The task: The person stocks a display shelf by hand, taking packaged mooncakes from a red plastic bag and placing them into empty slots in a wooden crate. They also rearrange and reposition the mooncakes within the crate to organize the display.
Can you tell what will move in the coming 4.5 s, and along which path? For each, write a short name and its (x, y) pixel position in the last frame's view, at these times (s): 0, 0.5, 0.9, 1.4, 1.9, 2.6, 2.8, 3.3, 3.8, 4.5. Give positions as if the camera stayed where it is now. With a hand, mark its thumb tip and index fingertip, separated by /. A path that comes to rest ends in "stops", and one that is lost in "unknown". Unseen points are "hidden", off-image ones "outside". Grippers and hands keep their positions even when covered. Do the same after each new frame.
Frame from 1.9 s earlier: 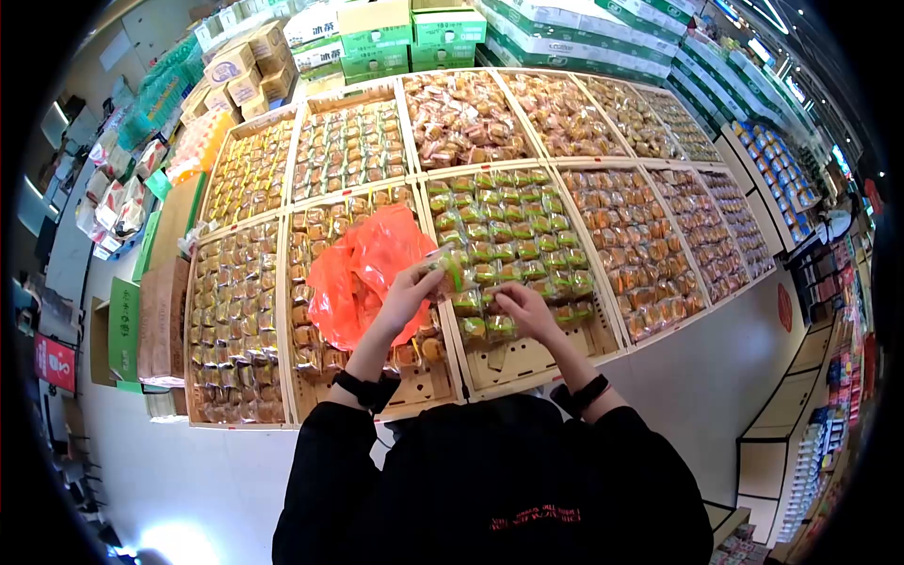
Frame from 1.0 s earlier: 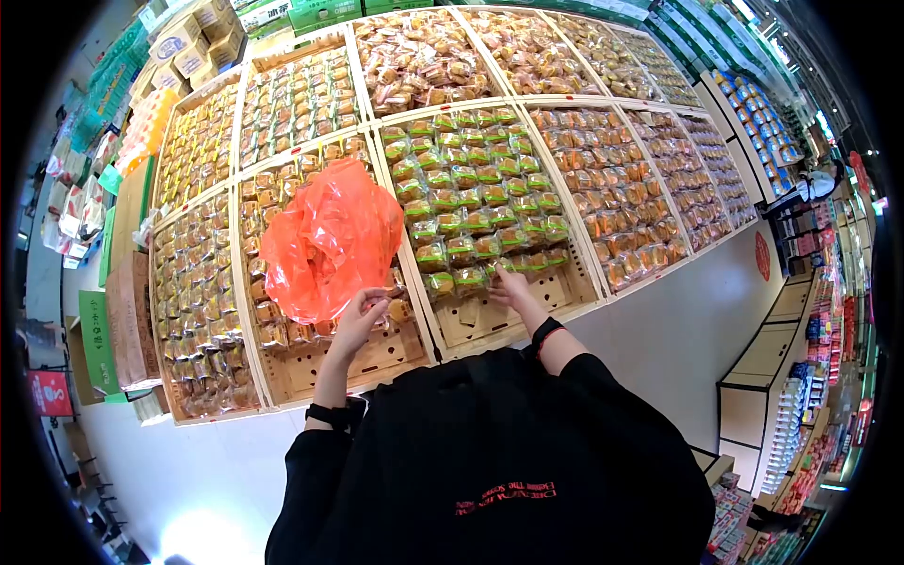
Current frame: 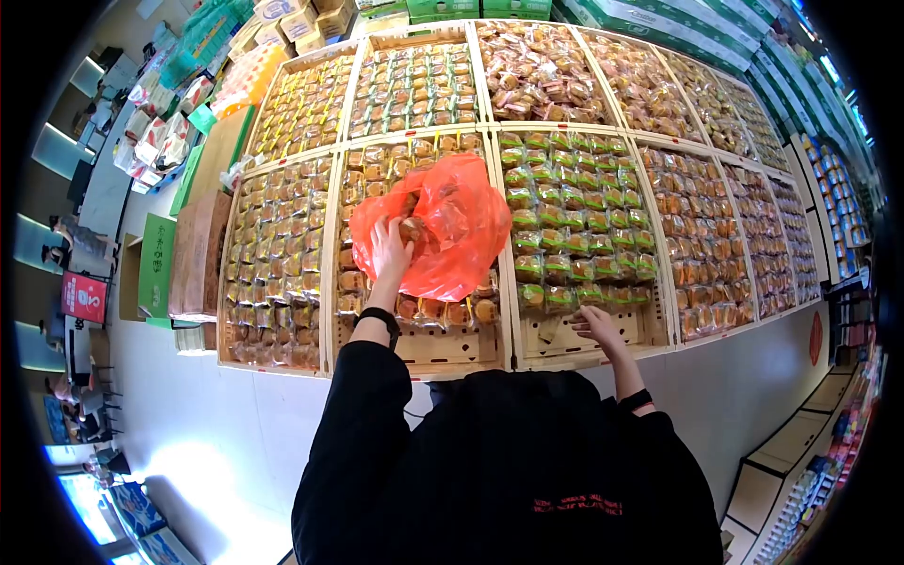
green-wrapped mooncake: (410, 230) (548, 278) (617, 292) (609, 292) stops
green-wrapped mooncake: hidden hidden hidden hidden hidden hidden (411, 203) (404, 202) (485, 275) (639, 298)
left hand: (406, 236)/(398, 212) (547, 300)/(540, 267) (525, 315)/(527, 285) (495, 325)/(492, 297) (495, 321)/(491, 294) (420, 222)/(407, 201) (414, 218)/(401, 187) (411, 202)/(399, 197) (481, 275)/(485, 253) (467, 285)/(474, 261)
right hand: (582, 302)/(574, 311) (543, 296)/(540, 277) (618, 284)/(618, 286) (606, 283)/(610, 289) (605, 287)/(620, 296) (609, 297)/(620, 286) (614, 310)/(625, 295) (602, 298)/(608, 286) (529, 264)/(513, 268) (640, 295)/(637, 296)

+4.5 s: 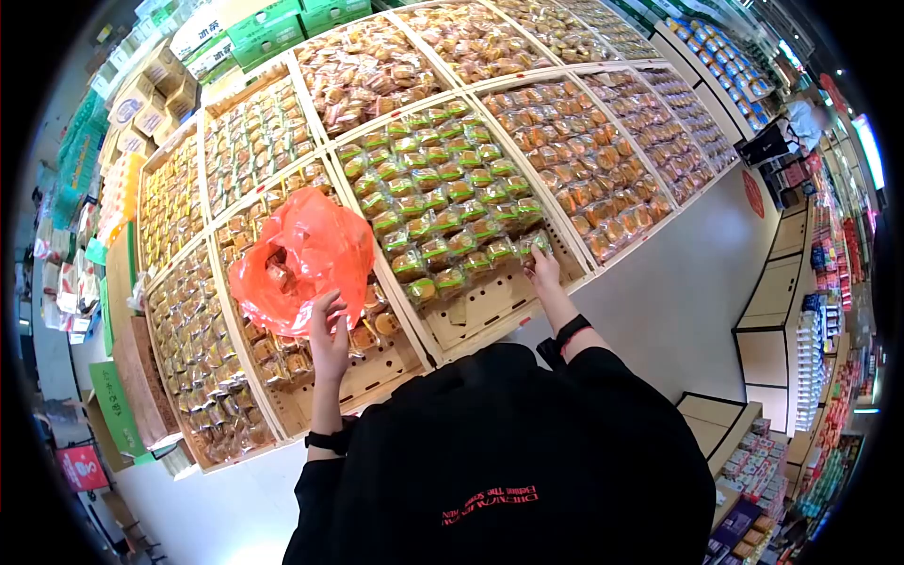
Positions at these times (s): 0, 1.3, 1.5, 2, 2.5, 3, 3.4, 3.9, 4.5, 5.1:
green-wrapped mooncake: hidden hidden (281, 274) (279, 282) (411, 272) (543, 237) stops
green-wrapped mooncake: hidden hidden hidden hidden hidden hidden hidden hidden (285, 259) (378, 314)
left hand: (342, 315)/(336, 291) (285, 268)/(272, 253) (287, 282)/(269, 270) (265, 288)/(273, 283) (395, 285)/(395, 281) (386, 311)/(385, 298) (369, 321)/(367, 309) (279, 245)/(274, 234) (280, 260)/(279, 261) (355, 305)/(366, 302)
right hand: (533, 240)/(532, 243) (526, 229)/(521, 252) (530, 244)/(521, 261) (461, 242)/(458, 248) (421, 271)/(413, 266) (548, 230)/(550, 236) (540, 233)/(549, 238) (552, 236)/(545, 246) (521, 245)/(514, 251) (395, 313)/(391, 314)

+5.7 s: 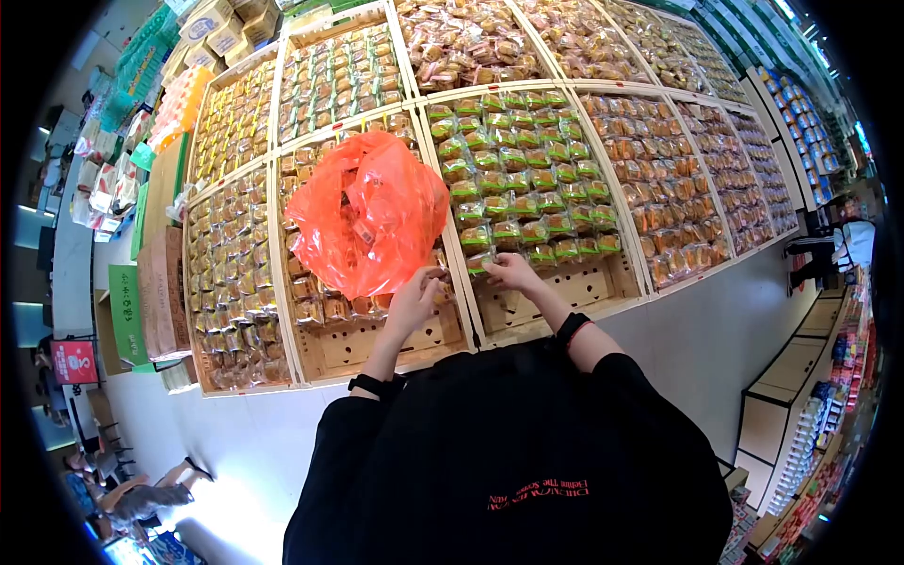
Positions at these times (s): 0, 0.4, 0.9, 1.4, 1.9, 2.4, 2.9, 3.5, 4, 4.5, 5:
green-wrapped mooncake: hidden hidden hidden (358, 240) (476, 261) (517, 261) (514, 258) (515, 277) (512, 258) stops
left hand: (435, 276)/(438, 265) (353, 225)/(350, 212) (386, 232)/(372, 222) (353, 249)/(346, 232) (463, 259)/(467, 233) (474, 278)/(476, 264) (491, 285)/(497, 261) (512, 287)/(504, 278) (443, 269)/(443, 260) (373, 276)/(382, 250) (348, 255)/(331, 236)
right hand: (482, 262)/(488, 265) (487, 261)/(508, 272) (517, 269)/(526, 281) (492, 246)/(493, 259) (485, 264)/(480, 261) (531, 259)/(535, 262) (528, 255)/(535, 258) (522, 289)/(520, 284) (514, 248)/(531, 249) (536, 263)/(549, 255) (526, 236)/(525, 239)

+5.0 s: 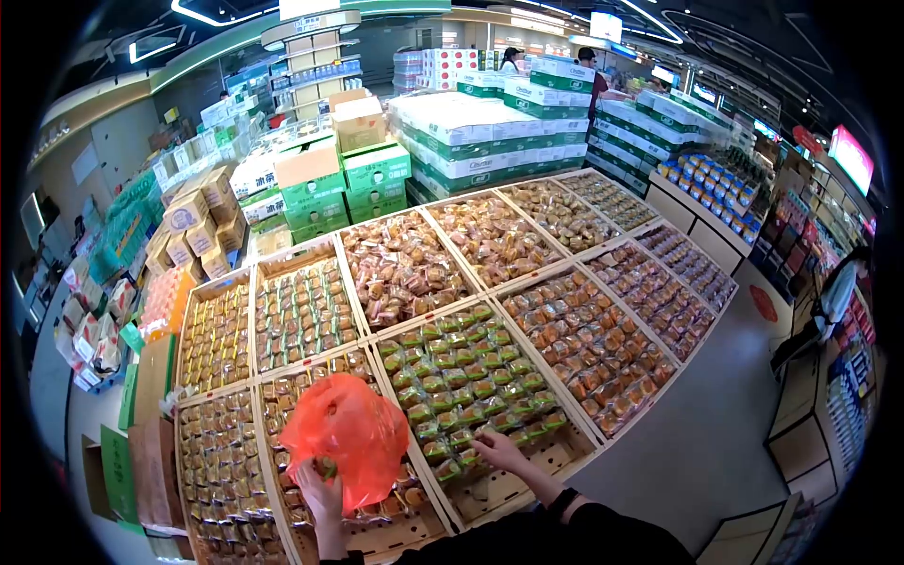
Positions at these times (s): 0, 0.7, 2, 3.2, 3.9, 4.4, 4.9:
green-wrapped mooncake: (325, 468) (425, 455) (498, 445) stops
green-wrapped mooncake: hidden hidden hidden hidden hidden (339, 459) (440, 469)
left hand: (332, 471)/(316, 457) (426, 469)/(415, 448) (410, 490)/(398, 468) (324, 420)/(332, 419) (339, 430)/(347, 431) (332, 455)/(339, 450) (424, 470)/(428, 464)
right hand: (473, 439)/(474, 440) (431, 458)/(430, 449) (497, 443)/(520, 434) (524, 460)/(521, 449) (523, 469)/(525, 463) (473, 455)/(468, 452) (447, 477)/(443, 467)

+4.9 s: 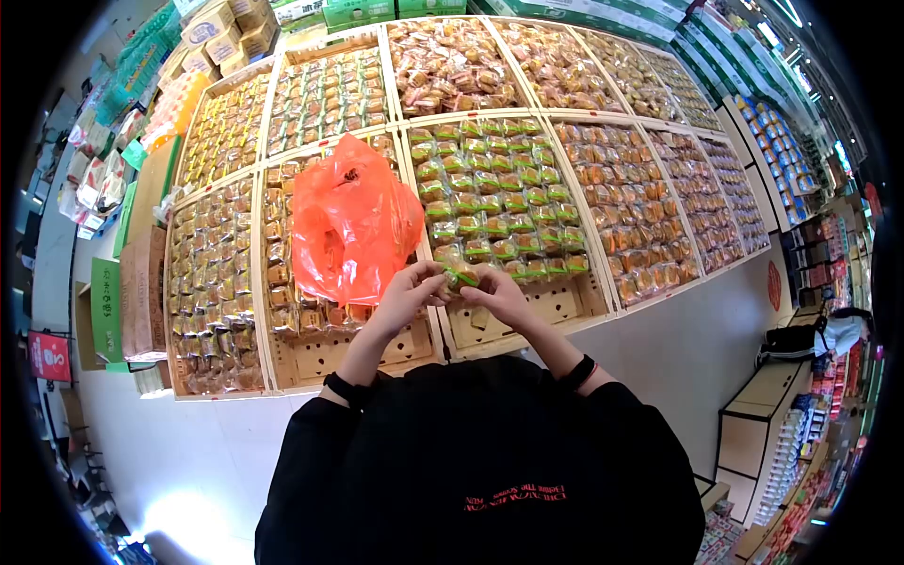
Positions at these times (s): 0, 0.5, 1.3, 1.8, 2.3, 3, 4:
red plastic bag: (355, 223) (355, 223) (354, 221) (361, 232) (350, 230) (357, 245) (346, 253)
green-wrapped mooncake: (456, 275) (481, 299) (541, 268) hidden hidden hidden (538, 264)
green-wrapped mooncake: hidden hidden hidden hidden hidden (335, 252) (453, 285)
left hand: (439, 271)/(445, 266) (454, 290)/(456, 272) (328, 243)/(312, 232) (451, 247)/(449, 230) (352, 273)/(336, 257) (338, 253)/(316, 239) (458, 323)/(451, 280)
right hand: (462, 286)/(459, 274) (495, 293)/(492, 292) (554, 270)/(563, 274) (468, 221)/(471, 205) (396, 213)/(387, 216) (441, 211)/(438, 204) (464, 288)/(458, 279)

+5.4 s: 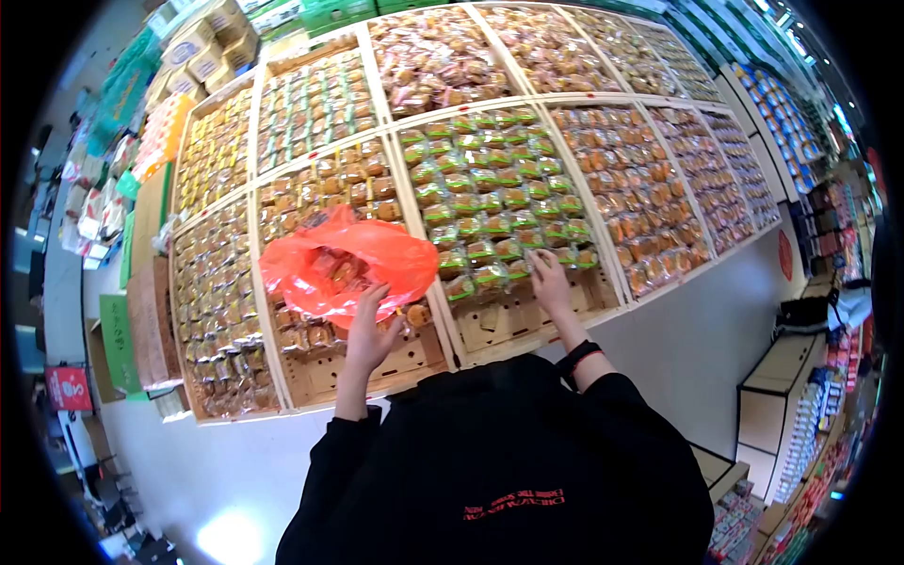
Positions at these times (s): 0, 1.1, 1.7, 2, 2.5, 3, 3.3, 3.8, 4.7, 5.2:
green-wrapped mooncake: hidden (339, 271) (477, 287) (491, 292) (600, 273) (585, 252) stops
green-wrapped mooncake: hidden hidden hidden hidden hidden hidden hidden (334, 273) (352, 296) (487, 314)
left hand: (401, 314)/(386, 284) (355, 269)/(336, 259) (483, 299)/(473, 269) (486, 310)/(489, 275) (541, 315)/(551, 277) (554, 281)/(574, 249) (554, 276)/(570, 242) (348, 281)/(327, 263) (330, 290)/(341, 270) (493, 308)/(479, 297)
right hand: (533, 268)/(530, 249) (542, 290)/(535, 258) (489, 286)/(480, 281) (500, 290)/(492, 286) (609, 270)/(604, 271) (592, 253)/(591, 255) (588, 252)/(590, 253) (574, 285)/(568, 284) (564, 278)/(558, 282) (569, 298)/(571, 297)

